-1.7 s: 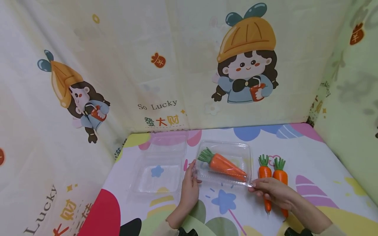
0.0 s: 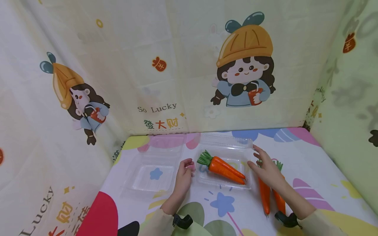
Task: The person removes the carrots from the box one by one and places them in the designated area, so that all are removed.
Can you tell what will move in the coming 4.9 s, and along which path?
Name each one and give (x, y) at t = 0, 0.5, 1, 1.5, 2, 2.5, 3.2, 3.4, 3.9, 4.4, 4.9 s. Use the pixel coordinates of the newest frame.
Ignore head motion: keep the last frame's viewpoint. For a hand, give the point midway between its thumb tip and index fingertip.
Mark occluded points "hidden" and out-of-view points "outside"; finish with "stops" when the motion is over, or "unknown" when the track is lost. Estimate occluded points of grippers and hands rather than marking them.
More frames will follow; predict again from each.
left hand: (191, 165) (195, 162) (195, 165) (195, 169) stops
right hand: (251, 155) (248, 144) (246, 141) (246, 144) (246, 148) (237, 150) (223, 181) (223, 182) (223, 181) (223, 174) (227, 163)

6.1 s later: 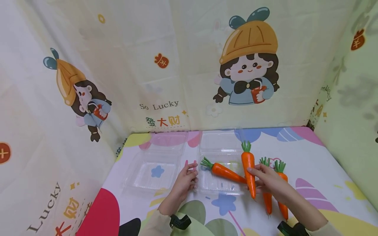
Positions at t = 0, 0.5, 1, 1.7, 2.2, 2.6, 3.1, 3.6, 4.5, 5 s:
orange toy carrot: (249, 170) (270, 177) (299, 192) (295, 194) (293, 192) stops
right hand: (251, 172) (274, 178) (303, 190) (300, 192) (307, 186) (304, 176) (281, 170) (249, 174) (227, 182) (222, 175)

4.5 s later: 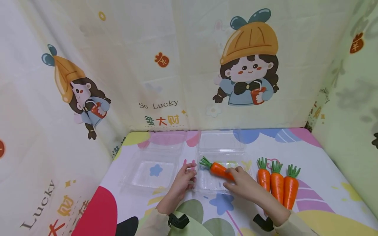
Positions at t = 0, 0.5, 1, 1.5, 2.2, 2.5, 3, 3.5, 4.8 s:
orange toy carrot: (223, 172) (223, 172) (221, 172) (221, 172) (224, 164) (224, 162) (226, 166) (231, 168) (299, 185)
right hand: (225, 181) (221, 175) (218, 173) (219, 173) (222, 160) (223, 158) (227, 157) (233, 160) (305, 174)

